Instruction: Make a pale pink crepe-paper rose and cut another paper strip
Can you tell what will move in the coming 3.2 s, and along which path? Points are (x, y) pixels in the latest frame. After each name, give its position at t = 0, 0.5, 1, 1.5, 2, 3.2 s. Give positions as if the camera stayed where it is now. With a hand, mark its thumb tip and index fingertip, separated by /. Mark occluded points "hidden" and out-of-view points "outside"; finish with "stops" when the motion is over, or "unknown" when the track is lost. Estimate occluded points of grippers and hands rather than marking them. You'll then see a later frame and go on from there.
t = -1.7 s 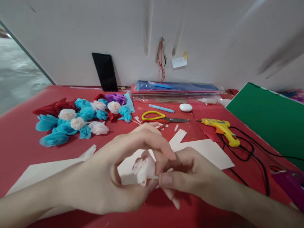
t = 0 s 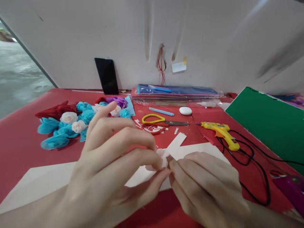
pale pink crepe-paper rose: (161, 159) (163, 158) (169, 153) (164, 156) (169, 147) (164, 153)
right hand: (175, 168)/(167, 165) (172, 166)/(170, 169) (178, 163)/(171, 165) (172, 161)/(172, 179) (166, 156)/(174, 182) (160, 161)/(162, 189)

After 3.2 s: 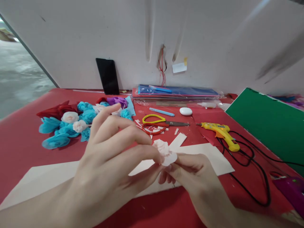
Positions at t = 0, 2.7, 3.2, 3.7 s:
pale pink crepe-paper rose: (164, 153) (158, 160) (160, 160) (169, 163)
left hand: (167, 156)/(157, 163) (152, 183)/(161, 184) unknown
right hand: (160, 161)/(162, 188) (155, 180)/(159, 207) (161, 180)/(165, 206) (162, 173)/(162, 200)

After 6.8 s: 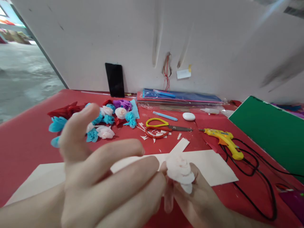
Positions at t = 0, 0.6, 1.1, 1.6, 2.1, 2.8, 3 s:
pale pink crepe-paper rose: (180, 170) (194, 182) (183, 174) (174, 163) (169, 175) (167, 185) (168, 187)
left hand: (146, 177)/(162, 194) (175, 176)/(173, 183) (164, 176)/(165, 180) (157, 169)/(166, 163) (154, 173)/(167, 166) (154, 175)/(168, 170) (156, 170)/(165, 178)
right hand: (172, 179)/(172, 202) (176, 189)/(178, 197) (172, 173)/(174, 197) (178, 171)/(176, 194) (168, 182)/(168, 209) (173, 188)/(173, 218) (167, 195)/(159, 199)

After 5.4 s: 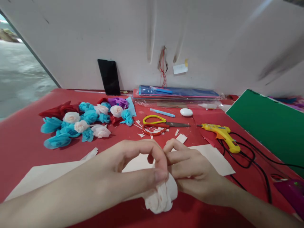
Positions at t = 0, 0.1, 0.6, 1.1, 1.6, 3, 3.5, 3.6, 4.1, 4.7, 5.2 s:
pale pink crepe-paper rose: (161, 193) (160, 196) (160, 214) (161, 215) (164, 218) (191, 131) (202, 117) (205, 111) (172, 139) (173, 148) (174, 151)
right hand: (161, 176)/(162, 193) (162, 177)/(166, 197) (166, 203)/(173, 217) (172, 215)/(172, 211) (172, 218)/(175, 217) (183, 139)/(179, 146) (191, 128)/(190, 136) (195, 122)/(191, 131) (173, 142)/(170, 153) (173, 150)/(171, 166) (174, 152)/(172, 170)

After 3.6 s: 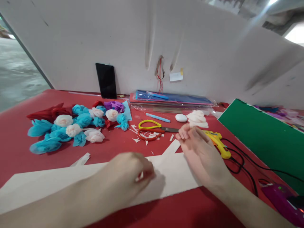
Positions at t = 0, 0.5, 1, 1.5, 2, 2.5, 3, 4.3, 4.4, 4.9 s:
pale pink crepe-paper rose: (197, 119) (167, 145) (167, 153) (169, 156) (169, 157) (167, 149) (160, 159) (158, 175) (159, 181) (162, 154)
left hand: (148, 172)/(148, 184) (140, 134)/(145, 137) (157, 176)/(159, 155) (149, 153)/(163, 158) (145, 154)/(160, 157) (150, 150)/(163, 132) (167, 167)/(167, 139) (165, 176)/(169, 148) (166, 180)/(169, 153) (165, 159)/(164, 154)
right hand: (188, 128)/(185, 137) (167, 147)/(164, 159) (167, 156)/(165, 172) (168, 158)/(166, 176) (167, 158)/(166, 176) (167, 157)/(176, 183) (164, 166)/(177, 195) (164, 178)/(167, 191) (163, 184)/(170, 199) (165, 157)/(167, 171)

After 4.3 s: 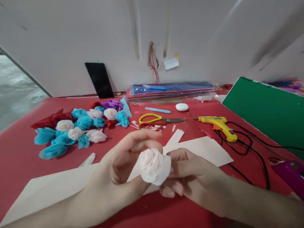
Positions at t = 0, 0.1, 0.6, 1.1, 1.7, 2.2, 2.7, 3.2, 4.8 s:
pale pink crepe-paper rose: (155, 167) (156, 172) (160, 145) (151, 155) (145, 161) (144, 160) (144, 160) (145, 162) (167, 172)
left hand: (162, 167)/(163, 138) (162, 171)/(163, 143) (164, 150)/(163, 145) (150, 140)/(157, 137) (153, 158)/(155, 161) (151, 157)/(153, 164) (145, 156)/(152, 163) (149, 156)/(154, 165) unknown
right hand: (161, 170)/(166, 181) (161, 175)/(170, 188) (163, 148)/(166, 161) (168, 153)/(156, 153) (168, 167)/(151, 158) (162, 163)/(154, 158) (162, 162)/(157, 166) (157, 160)/(164, 172) (171, 163)/(163, 171)

